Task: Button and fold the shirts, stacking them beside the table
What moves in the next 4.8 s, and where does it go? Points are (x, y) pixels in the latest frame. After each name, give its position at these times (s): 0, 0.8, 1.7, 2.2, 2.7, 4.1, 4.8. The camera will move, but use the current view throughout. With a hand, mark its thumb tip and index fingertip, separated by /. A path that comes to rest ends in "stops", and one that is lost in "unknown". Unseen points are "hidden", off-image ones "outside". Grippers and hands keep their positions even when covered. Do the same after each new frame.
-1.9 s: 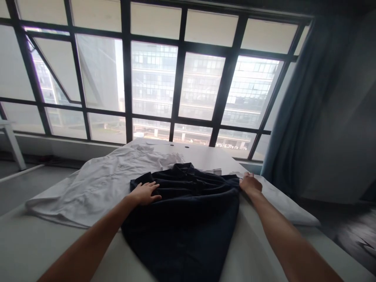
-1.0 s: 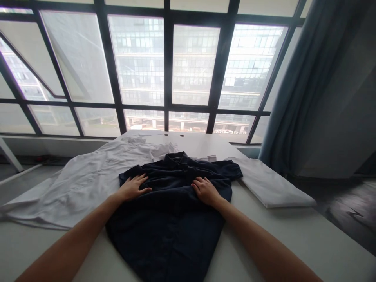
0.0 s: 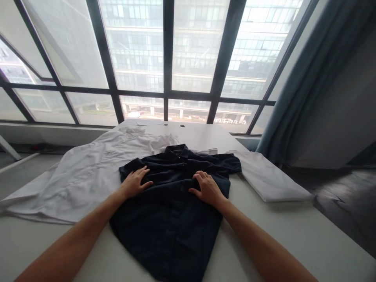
navy short-sleeved button shirt: (173, 201) (176, 201) (186, 194) (185, 194) (186, 198) (174, 192) (176, 191)
left hand: (153, 182)/(150, 170) (151, 182)/(147, 179) (148, 167)/(145, 163) (137, 159)/(135, 162) (130, 161)/(126, 165) (170, 164)/(169, 160) (176, 163)/(175, 164)
right hand: (190, 189)/(192, 178) (194, 198)/(196, 197) (222, 167)/(221, 166) (235, 160)/(235, 158) (235, 161)/(235, 157) (176, 161)/(179, 162) (180, 162)/(178, 163)

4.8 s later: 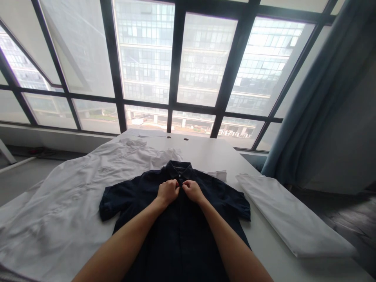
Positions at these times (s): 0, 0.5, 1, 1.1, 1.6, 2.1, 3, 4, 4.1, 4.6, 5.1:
navy short-sleeved button shirt: (178, 224) (179, 227) (178, 229) (178, 229) (178, 229) (179, 230) (179, 230) (179, 229) (179, 229) (179, 233) (180, 232)
left hand: (179, 187)/(178, 186) (179, 186)/(178, 185) (179, 186)/(178, 185) (179, 187)/(178, 186) (178, 186)/(179, 187) (178, 185)/(179, 188) (178, 185)/(179, 190) (178, 184)/(179, 183) (177, 185)/(177, 183) (175, 198)/(179, 200) (179, 203)/(180, 205)
right hand: (184, 185)/(181, 186) (184, 187)/(181, 186) (184, 186)/(182, 186) (183, 187)/(182, 186) (182, 187)/(181, 187) (181, 187)/(181, 186) (180, 188)/(182, 188) (181, 186)/(182, 188) (181, 185)/(182, 187) (180, 201)/(184, 203) (185, 202)/(184, 206)

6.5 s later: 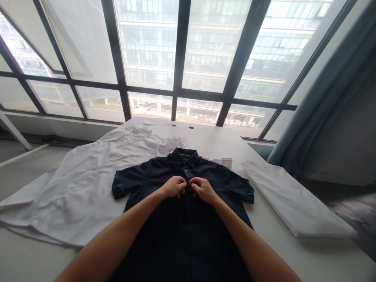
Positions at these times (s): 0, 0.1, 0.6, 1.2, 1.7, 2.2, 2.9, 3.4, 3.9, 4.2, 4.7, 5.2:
navy short-sleeved button shirt: (186, 213) (186, 213) (185, 213) (186, 214) (185, 212) (185, 208) (187, 197) (186, 191) (186, 195) (187, 200) stops
left hand: (187, 185)/(186, 187) (187, 184)/(186, 188) (187, 183)/(186, 187) (189, 184)/(187, 186) (164, 166)/(162, 164) (157, 161)/(153, 161) (164, 140)/(163, 139) (161, 148)/(159, 145) (137, 155)/(137, 159) (136, 146)/(135, 144) (175, 184)/(183, 178) (180, 182)/(180, 179)
right hand: (190, 184)/(189, 185) (189, 185)/(189, 185) (188, 185)/(188, 187) (190, 184)/(191, 188) (211, 173)/(210, 173) (229, 172)/(233, 173) (229, 153)/(230, 152) (231, 167)/(234, 166) unknown

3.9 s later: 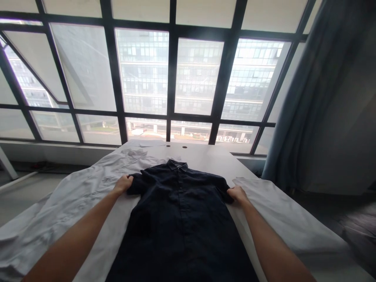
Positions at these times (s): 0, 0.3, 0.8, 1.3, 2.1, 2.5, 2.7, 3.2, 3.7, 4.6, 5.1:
navy short-sleeved button shirt: (182, 218) (182, 223) (180, 225) (179, 225) (180, 225) (180, 232) (181, 224) (179, 205) (179, 207) (180, 220) (185, 226)
left hand: (132, 177)/(132, 182) (131, 168)/(130, 167) (169, 206)/(177, 199) (173, 203)/(175, 200) (167, 197)/(167, 187) (173, 208)/(175, 195) unknown

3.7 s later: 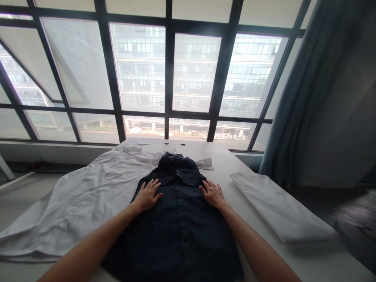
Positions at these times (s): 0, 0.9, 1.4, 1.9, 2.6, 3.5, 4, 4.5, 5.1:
navy short-sleeved button shirt: (178, 204) (179, 216) (183, 221) (192, 230) (190, 230) (183, 225) (185, 230) (184, 208) (182, 207)
left hand: (161, 193)/(162, 184) (133, 239)/(138, 212) (139, 239)/(148, 216) (156, 258)/(166, 238) (182, 254)/(183, 241) outside/(186, 250) (178, 277)/(187, 261) unknown
right hand: (201, 186)/(203, 181) (219, 222)/(219, 224) (238, 245)/(231, 233) (226, 225)/(227, 222) (211, 230)/(208, 208) (177, 265)/(177, 231) (184, 256)/(185, 248) (182, 224)/(180, 208) (163, 263)/(154, 237)

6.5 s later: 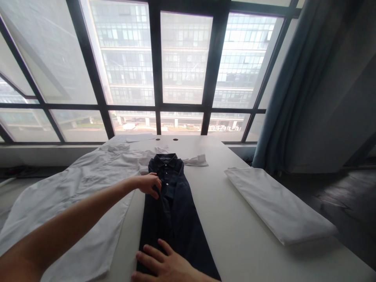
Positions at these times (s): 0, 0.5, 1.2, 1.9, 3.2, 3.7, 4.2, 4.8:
navy short-sleeved button shirt: (172, 213) (172, 214) (171, 213) (169, 211) (173, 207) (171, 220) (172, 229) (172, 243)
left hand: (158, 202)/(160, 196) (163, 200)/(159, 194) (156, 173)/(151, 175) (185, 179)/(180, 172) (184, 166)/(184, 163) (191, 205)/(194, 191) (139, 232)/(155, 217) outside/(160, 281)
right hand: outside/(132, 278) outside/(131, 279) outside/(130, 280) (159, 238)/(164, 213) (151, 259)/(155, 221) (148, 266)/(153, 229) (210, 218)/(197, 207) outside/(190, 281)

